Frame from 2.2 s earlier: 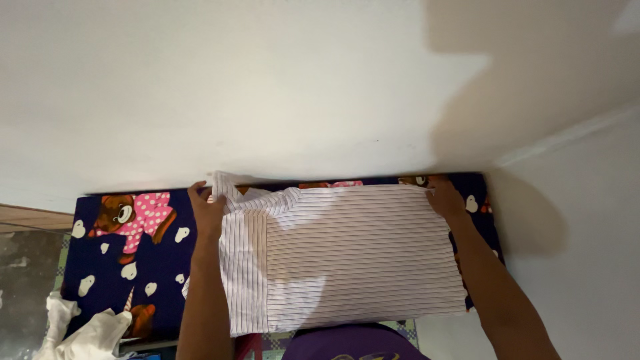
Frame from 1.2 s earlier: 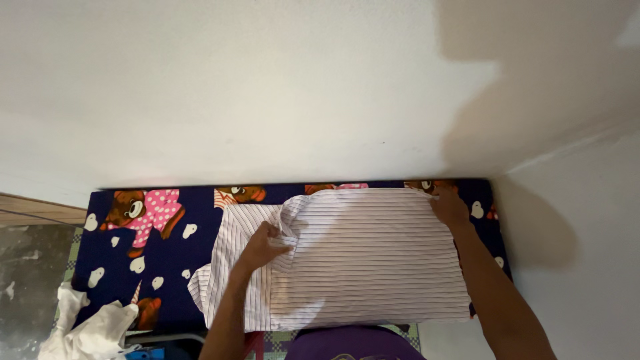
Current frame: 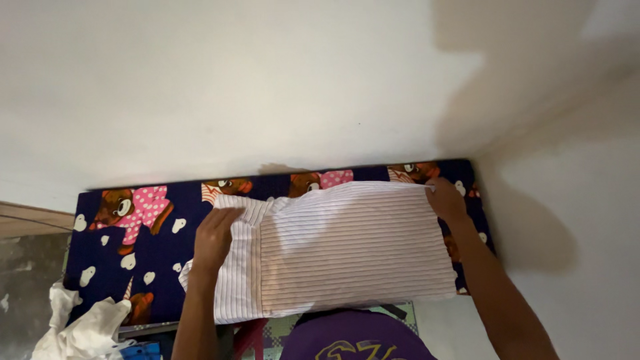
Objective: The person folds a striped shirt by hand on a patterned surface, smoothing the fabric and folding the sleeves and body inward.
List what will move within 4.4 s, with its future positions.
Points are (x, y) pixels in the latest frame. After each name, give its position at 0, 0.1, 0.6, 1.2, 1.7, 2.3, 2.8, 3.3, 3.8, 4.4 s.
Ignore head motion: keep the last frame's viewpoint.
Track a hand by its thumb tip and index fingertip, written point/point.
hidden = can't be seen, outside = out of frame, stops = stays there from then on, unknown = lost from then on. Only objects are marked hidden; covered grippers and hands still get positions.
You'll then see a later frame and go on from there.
white striped shirt: (326, 252) (324, 257) (324, 274) (320, 277) (321, 276) (322, 273) (320, 274) (318, 274) stops
left hand: (226, 221)/(240, 209) (226, 234)/(239, 223) (231, 287)/(245, 277) (248, 295)/(245, 292) (218, 227)/(211, 236) (230, 254)/(220, 251) (217, 265)/(211, 260) (288, 273)/(283, 261) (288, 271)/(290, 261) (302, 264)/(300, 248)
right hand: (427, 187)/(428, 185) (428, 195)/(429, 193) (432, 234)/(432, 228) (428, 252)/(429, 245) (431, 254)/(430, 247) (428, 251)/(427, 245) (429, 253)/(429, 247) (427, 257)/(428, 250) (429, 258)/(429, 251) (393, 252)/(399, 233)

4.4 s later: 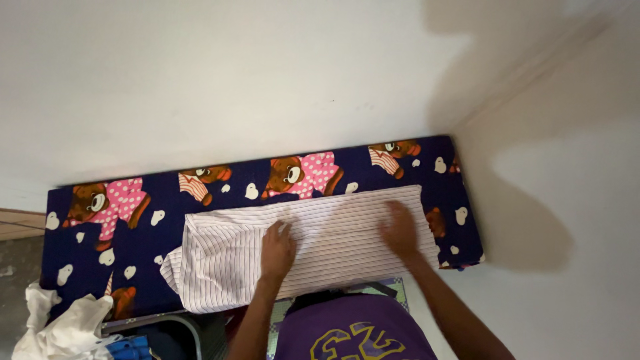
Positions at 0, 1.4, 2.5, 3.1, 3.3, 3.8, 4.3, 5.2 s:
left hand: (292, 239)/(288, 224) (235, 217)/(214, 209) (213, 269)/(205, 271) (202, 277)/(202, 282) (208, 284)/(202, 289) (198, 267)/(190, 272) (195, 227)/(188, 226) (213, 243)/(202, 226)
right hand: (381, 221)/(386, 202) (367, 207)/(383, 185) (292, 260)/(293, 261) (256, 270)/(264, 273) (260, 265)/(264, 261) (271, 281)/(278, 279) (271, 284)/(275, 278) (280, 253)/(292, 258)

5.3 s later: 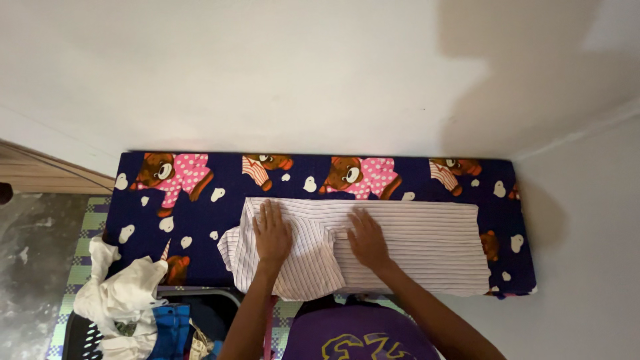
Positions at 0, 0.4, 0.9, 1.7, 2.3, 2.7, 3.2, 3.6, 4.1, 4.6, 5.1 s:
white striped shirt: (358, 247) (358, 247) (353, 247) (360, 250) (364, 251) (367, 250) (371, 249) (376, 261) (382, 270) (384, 223) (375, 215)
left hand: (287, 223)/(275, 204) (291, 224)/(269, 206) (262, 207)/(245, 199) (255, 204)/(250, 204) (251, 205)/(244, 212) (243, 206)/(241, 209) (229, 216)/(227, 208) (215, 248)/(212, 246) (181, 261)/(181, 260) (233, 147)/(228, 151) (264, 139)/(257, 140)
right hand: (348, 230)/(350, 213) (377, 231)/(391, 209) (472, 219)/(487, 207) (465, 221)/(477, 212) (468, 217)/(472, 222) (480, 217)/(479, 216) (498, 225)/(500, 234) (524, 250)/(524, 244) (566, 262)/(569, 256) (522, 169)/(523, 168) (482, 158)/(484, 160)

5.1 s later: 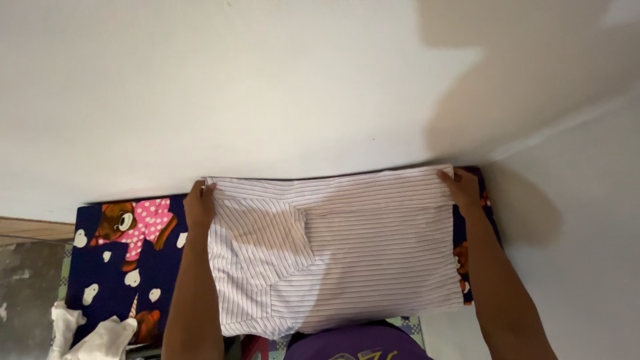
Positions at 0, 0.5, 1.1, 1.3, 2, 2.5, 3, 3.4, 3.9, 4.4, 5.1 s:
left hand: (213, 186)/(207, 186) (229, 205)/(220, 194) (276, 208)/(263, 191) (269, 213)/(253, 196) (311, 230)/(307, 212) (340, 264)/(337, 241) (340, 265)/(338, 242) (340, 265)/(337, 242) (350, 268)/(344, 244) (346, 269)/(341, 245) (267, 252)/(256, 234)
right hand: (437, 173)/(441, 173) (431, 187)/(446, 182) (314, 217)/(324, 192) (330, 213)/(342, 187) (365, 219)/(383, 193) (403, 230)/(417, 213) (436, 220)/(441, 224) (439, 224)/(441, 219) (376, 248)/(387, 225) (407, 248)/(427, 228) (363, 252)/(368, 231)

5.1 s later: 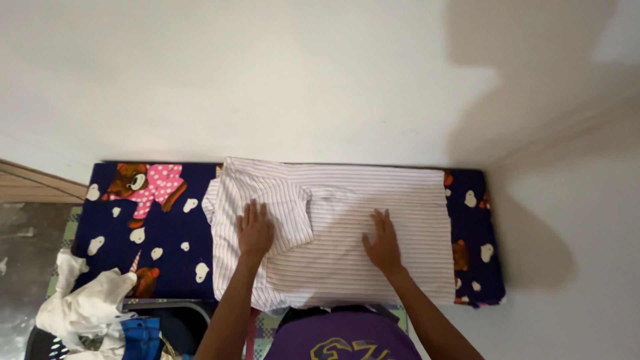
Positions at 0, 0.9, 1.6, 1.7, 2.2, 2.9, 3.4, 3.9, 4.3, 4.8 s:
white striped shirt: (332, 235) (330, 226) (339, 227) (338, 226) (337, 226) (334, 224) (333, 218) (336, 219) (338, 222) (338, 224)
left hand: (270, 222)/(262, 203) (259, 222)/(243, 214) (260, 233)/(257, 232) (258, 234)/(255, 233) (256, 236)/(246, 232) (246, 212)/(242, 205) (242, 168)/(233, 157) (253, 193)/(249, 182) (249, 201)/(246, 186) (249, 203)/(246, 186)
right hand: (363, 235)/(371, 215) (321, 205)/(329, 183) (307, 222)/(316, 209) (305, 221)/(315, 210) (308, 227)/(315, 221) (307, 204)/(309, 201) (296, 159)/(302, 149) (305, 181)/(311, 177) (316, 183)/(320, 183) (321, 189)/(325, 184)

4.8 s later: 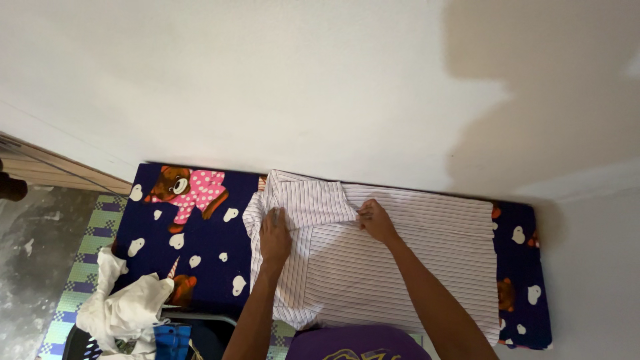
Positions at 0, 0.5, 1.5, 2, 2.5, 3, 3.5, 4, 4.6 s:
white striped shirt: (372, 256) (370, 263) (370, 263) (370, 263) (370, 263) (370, 263) (370, 263) (367, 270) (366, 267)
left hand: (283, 226)/(281, 208) (301, 214)/(300, 193) (287, 200)/(271, 183) (322, 231)/(320, 209) (340, 263)/(335, 239) (333, 272)/(328, 248) (295, 317)/(293, 299) (277, 337)/(258, 336) (278, 330)/(264, 325)
right hand: (357, 217)/(361, 211) (326, 211)/(327, 194) (328, 216)/(333, 195) (335, 232)/(342, 209) (361, 254)/(375, 231) (428, 274)/(450, 258) (483, 329)/(502, 318) (493, 352)/(499, 352) (478, 357)/(476, 353)

